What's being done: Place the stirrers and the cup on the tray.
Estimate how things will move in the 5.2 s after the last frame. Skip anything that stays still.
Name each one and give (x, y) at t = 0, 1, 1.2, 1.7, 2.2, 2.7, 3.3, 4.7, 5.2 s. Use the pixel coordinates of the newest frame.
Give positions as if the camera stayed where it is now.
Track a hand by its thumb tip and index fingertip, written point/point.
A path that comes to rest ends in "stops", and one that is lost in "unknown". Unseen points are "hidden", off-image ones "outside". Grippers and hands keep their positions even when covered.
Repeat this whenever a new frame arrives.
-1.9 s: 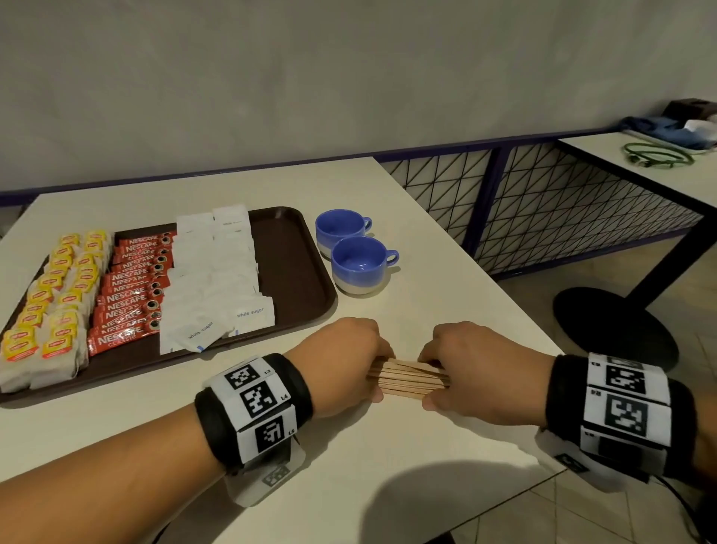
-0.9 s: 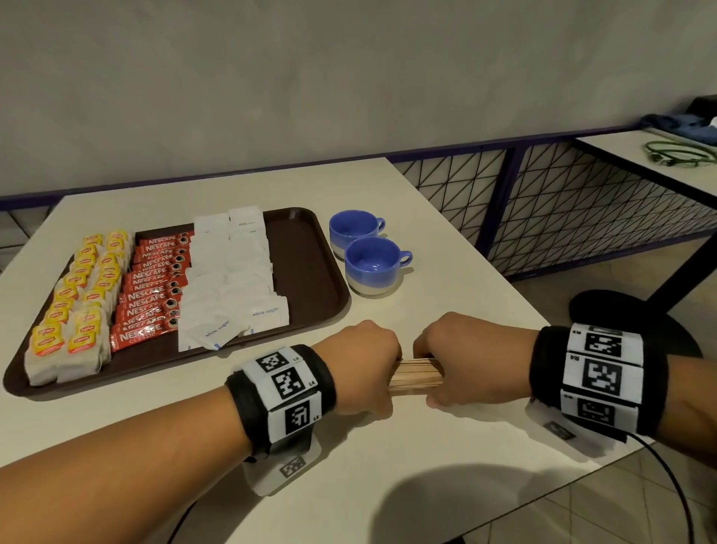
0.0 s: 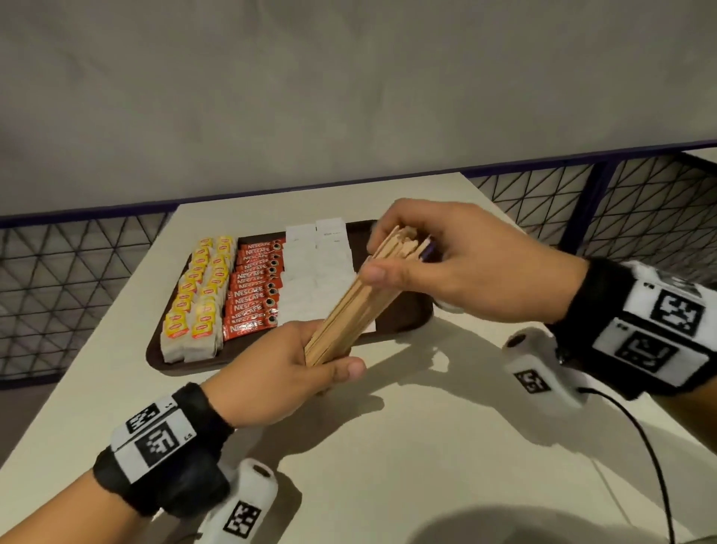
bundle of wooden stirrers: (364, 298) (310, 289) (332, 300) (326, 337) (406, 264) (402, 301) (375, 244) (370, 249) (369, 263)
white sugar packet: (310, 331) (310, 331) (310, 331) (312, 334) (315, 337) (304, 328) hidden (296, 327) (296, 327)
left hand: (368, 362)/(336, 369) (359, 370)/(351, 332) (271, 328)/(271, 239) (338, 283)/(356, 274) (304, 350)/(323, 338) (301, 344)/(309, 334) (354, 327)/(345, 273) (272, 319)/(269, 308) (278, 322)/(275, 311)
right hand: (363, 267)/(373, 257) (239, 272)/(288, 301) (280, 273)/(306, 298) (291, 333)/(295, 325) (361, 235)/(371, 256) (354, 285)/(369, 293) (331, 227)/(344, 249) (358, 263)/(377, 258) (363, 256)/(371, 248)

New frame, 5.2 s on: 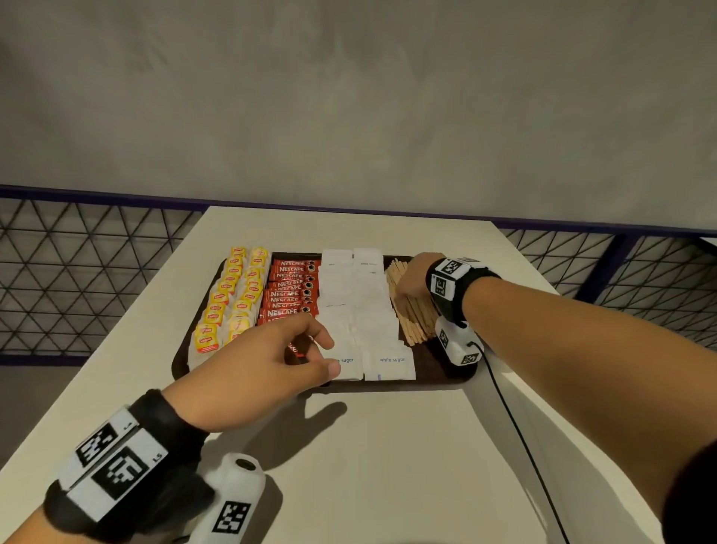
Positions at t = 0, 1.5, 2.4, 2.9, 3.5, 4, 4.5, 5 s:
bundle of wooden stirrers: (409, 303) (411, 298) (346, 236) stops
brown tray with sachets: (327, 315) (327, 315) (327, 315) (335, 319) (306, 295) (287, 255) (281, 241) (279, 240)
left hand: (339, 363)/(334, 349) (350, 383)/(345, 368) (300, 392)/(315, 384) (214, 390)/(229, 382) (187, 351)/(190, 344) (181, 292)/(182, 288) (184, 269)/(184, 263) (189, 270)/(183, 267)
right hand: (403, 294)/(411, 287) (410, 333)/(417, 339) (424, 351)/(428, 355) (441, 388)/(428, 376) (398, 349)/(391, 342) (353, 292)/(357, 283) (343, 272)/(348, 267) (339, 267)/(341, 260)

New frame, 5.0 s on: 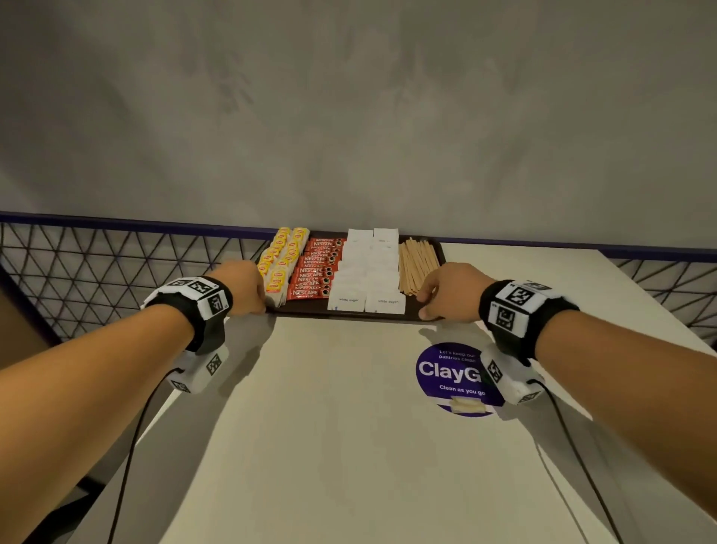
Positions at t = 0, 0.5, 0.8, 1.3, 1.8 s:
blue and white cup: (611, 354) (611, 354) (622, 358) (579, 331) (505, 271)
blue and white cup: outside outside (704, 440) (666, 394) (584, 320)
left hand: (262, 308)/(256, 304) (519, 279)/(515, 287) (618, 367)/(625, 357) (572, 335)/(570, 332) (498, 273)/(496, 268)
right hand: (420, 311)/(421, 302) (655, 386)/(658, 374) (692, 455)/(678, 392) (652, 410)/(644, 360) (571, 329)/(577, 302)

